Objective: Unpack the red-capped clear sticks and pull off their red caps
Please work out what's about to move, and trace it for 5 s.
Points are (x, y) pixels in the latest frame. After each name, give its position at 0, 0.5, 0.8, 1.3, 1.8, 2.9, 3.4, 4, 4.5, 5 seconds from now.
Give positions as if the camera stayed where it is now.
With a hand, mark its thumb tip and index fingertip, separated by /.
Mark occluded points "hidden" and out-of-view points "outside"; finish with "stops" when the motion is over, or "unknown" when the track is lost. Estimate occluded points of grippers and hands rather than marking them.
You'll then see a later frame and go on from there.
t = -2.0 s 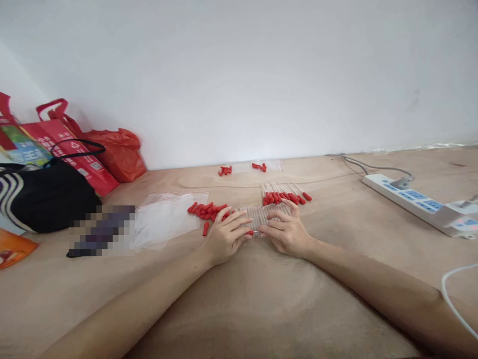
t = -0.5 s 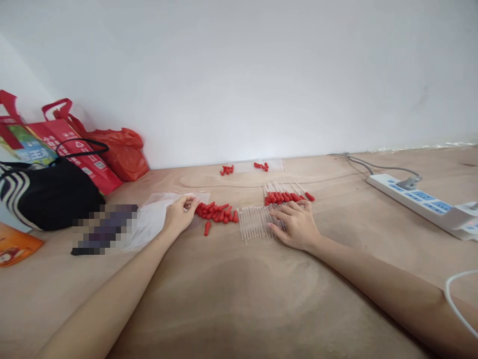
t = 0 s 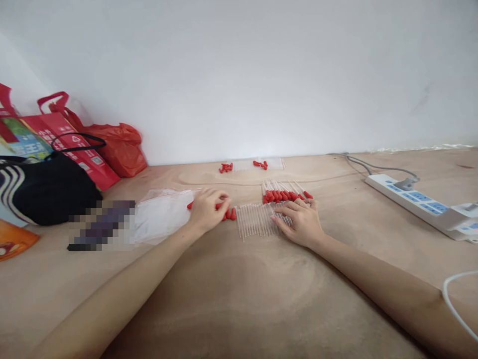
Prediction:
red cap: hidden (267, 198) (246, 200) (249, 229) (248, 234) (191, 204) hidden hidden hidden hidden
clear stick: hidden hidden (256, 186) (260, 229) (256, 233) (280, 215) hidden hidden hidden hidden
red cap: (205, 224) (205, 224) (205, 224) (205, 224) (205, 224) (205, 224) (204, 222) (214, 198) (212, 200) (210, 203)
left hand: (228, 200)/(227, 199) (269, 190)/(265, 187) (245, 203)/(242, 197) (243, 233)/(244, 232) (249, 236)/(252, 232) (197, 199)/(195, 192) (207, 224)/(199, 228) (220, 199)/(211, 202) (237, 194)/(231, 196) (267, 198)/(262, 201)
right hand: (274, 218)/(275, 214) (284, 208)/(284, 211) (282, 211)/(283, 193) (263, 231)/(255, 221) (264, 235)/(254, 233) (284, 211)/(278, 209) (275, 216)/(273, 208) (270, 218)/(274, 208) (277, 212)/(277, 207) (291, 204)/(287, 204)

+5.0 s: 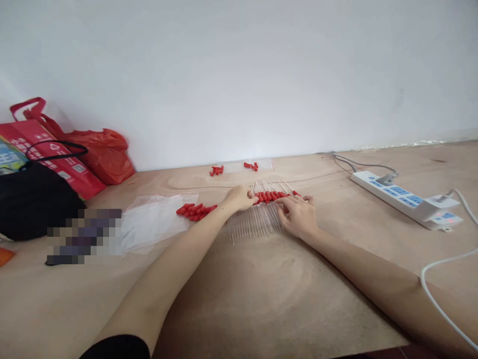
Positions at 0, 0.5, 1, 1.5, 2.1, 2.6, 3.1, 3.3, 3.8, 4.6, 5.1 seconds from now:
red cap: (255, 200) (232, 218) (237, 234) (239, 241) (191, 202) (181, 207) hidden hidden hidden hidden hidden
clear stick: (253, 188) (246, 208) (249, 232) (248, 239) (273, 208) (270, 218) hidden hidden hidden hidden hidden
red cap: hidden hidden hidden hidden hidden hidden hidden (252, 199) (254, 197) (239, 232) (242, 239)
clear stick: hidden hidden hidden hidden hidden hidden hidden hidden (253, 186) (252, 231) (250, 237)
left hand: (258, 200)/(253, 204) (227, 223)/(227, 225) (236, 237)/(239, 228) (241, 240)/(239, 243) (193, 204)/(195, 194) (192, 203)/(187, 195) (208, 200)/(208, 198) (250, 203)/(245, 203) (260, 197)/(255, 200) (234, 235)/(237, 229) (239, 238)/(240, 240)
right hand: (281, 205)/(277, 205) (268, 214)/(266, 198) (254, 231)/(245, 227) (255, 238)/(252, 238) (280, 211)/(272, 207) (271, 216)/(266, 209) (274, 210)/(271, 208) (286, 201)/(282, 203) (288, 198)/(286, 205) (256, 232)/(247, 228) (256, 236)/(253, 235)

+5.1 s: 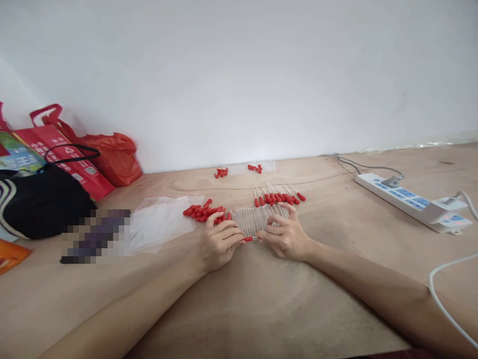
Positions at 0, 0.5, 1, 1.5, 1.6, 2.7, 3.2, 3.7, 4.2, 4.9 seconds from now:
red cap: (248, 239) (227, 232) (186, 200) (180, 209) (186, 211) hidden hidden hidden hidden hidden
clear stick: (256, 237) (270, 225) (280, 215) (277, 223) hidden hidden hidden hidden hidden hidden
red cap: (256, 202) (256, 202) (256, 202) (256, 202) (256, 202) (242, 211) (248, 232) (248, 238) (230, 235) (184, 206)
clear stick: (255, 192) (255, 192) (255, 192) (255, 192) (255, 192) (259, 200) (260, 232) (257, 237) (271, 226) (281, 217)
left hand: (245, 238)/(246, 240) (231, 235)/(234, 236) (185, 203)/(180, 195) (182, 202)/(181, 203) (183, 200)/(183, 200) (240, 213)/(246, 208) (243, 239)/(250, 231) (246, 238)/(247, 239) (230, 235)/(234, 235) (182, 207)/(179, 205)
right hand: (262, 236)/(259, 236) (274, 227)/(270, 228) (285, 211)/(279, 210) (273, 218)/(275, 212) (273, 219)/(275, 214) (281, 211)/(278, 197) (263, 232)/(257, 229) (263, 236)/(260, 236) (277, 226)/(274, 226) (283, 215)/(280, 214)

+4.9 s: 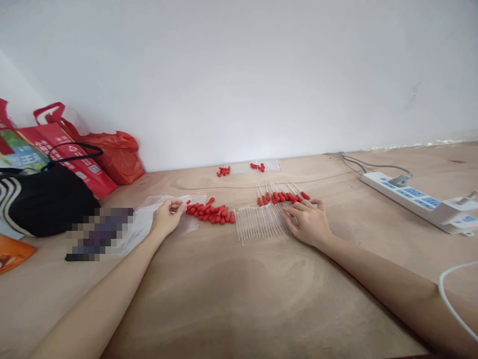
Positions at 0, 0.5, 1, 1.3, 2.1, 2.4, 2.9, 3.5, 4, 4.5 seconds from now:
red cap: (260, 201) (260, 201) (260, 199) (258, 205) (250, 232) (252, 237) (230, 224) (184, 205) hidden hidden
clear stick: (258, 190) (258, 190) (259, 189) (259, 189) (261, 231) (261, 236) (274, 220) (295, 218) stops
left hand: (185, 205)/(181, 203) (190, 200)/(190, 198) (268, 202)/(256, 206) (258, 197)/(251, 202) (254, 239)/(254, 227) (253, 238)/(252, 238) (229, 224)/(234, 221) (188, 202)/(185, 203) (189, 198)/(187, 195) (254, 240)/(253, 212)
right hand: (287, 214)/(284, 213) (291, 207)/(289, 208) (299, 201)/(297, 203) (298, 201)/(297, 203) (268, 232)/(259, 229) (268, 236)/(264, 236) (284, 223)/(279, 222) (301, 210)/(294, 209) (301, 203)/(297, 203) (299, 202)/(302, 200)

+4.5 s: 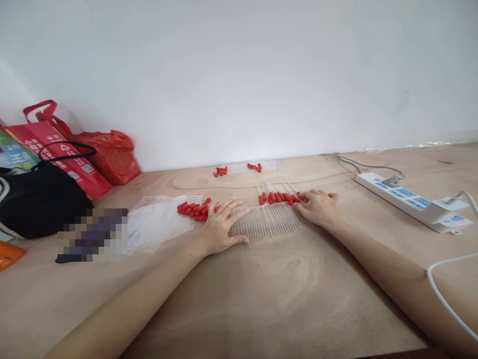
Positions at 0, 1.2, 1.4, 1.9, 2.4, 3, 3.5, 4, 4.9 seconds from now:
red cap: (297, 199) (262, 229) (260, 235) (261, 239) (299, 201) (294, 207) stops
clear stick: hidden (250, 231) (251, 235) (252, 239) (238, 212) (238, 221) hidden hidden hidden
red cap: (301, 196) (301, 196) (301, 196) (301, 196) (301, 196) (301, 196) (303, 196) (303, 190) (264, 230)
clear stick: (293, 188) (293, 188) (293, 188) (293, 188) (293, 188) (293, 188) (293, 188) (293, 183) (253, 231)
left hand: (250, 241)/(249, 212) (246, 233)/(247, 232) (244, 235)/(246, 236) (246, 239)/(247, 241) (228, 223)/(237, 212) (235, 222)/(241, 222) (250, 233)/(246, 221) (242, 237)/(237, 216) (250, 232)/(249, 232)
right hand: (295, 202)/(298, 201) (262, 237)/(258, 226) (263, 235)/(259, 233) (268, 239)/(263, 242) (300, 203)/(296, 199) (296, 209)/(298, 212) (298, 197)/(302, 198) (304, 193)/(304, 195) (264, 232)/(263, 227)

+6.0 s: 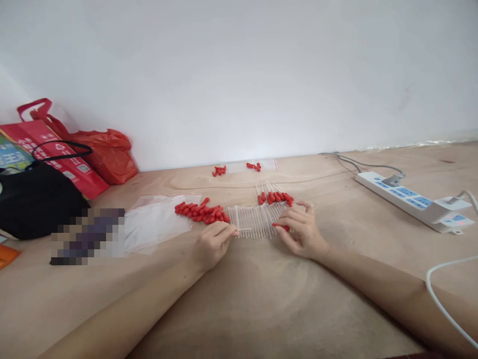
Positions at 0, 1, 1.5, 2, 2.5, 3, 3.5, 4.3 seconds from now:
red cap: (279, 226) (301, 203) (300, 204) (300, 205) (300, 206) (300, 206) hidden hidden
clear stick: (243, 230) (239, 217) hidden hidden hidden hidden hidden hidden
red cap: hidden hidden (290, 198) (288, 195) (267, 228) (258, 237) (286, 203) (301, 203)
clear stick: hidden hidden hidden (279, 188) (251, 231) (249, 237) (231, 217) (243, 220)
left hand: (236, 234)/(240, 234) (257, 235)/(251, 230) (254, 251)/(252, 228) (240, 243)/(240, 233) (245, 234)/(249, 224) (247, 237)/(246, 238) (224, 229)/(233, 219) (246, 230)/(248, 223)
right hand: (277, 229)/(275, 231) (298, 205)/(298, 207) (296, 197)/(296, 200) (287, 194)/(290, 198) (271, 231)/(271, 230) (260, 237)/(258, 236) (286, 208)/(283, 207) (299, 200)/(301, 206)

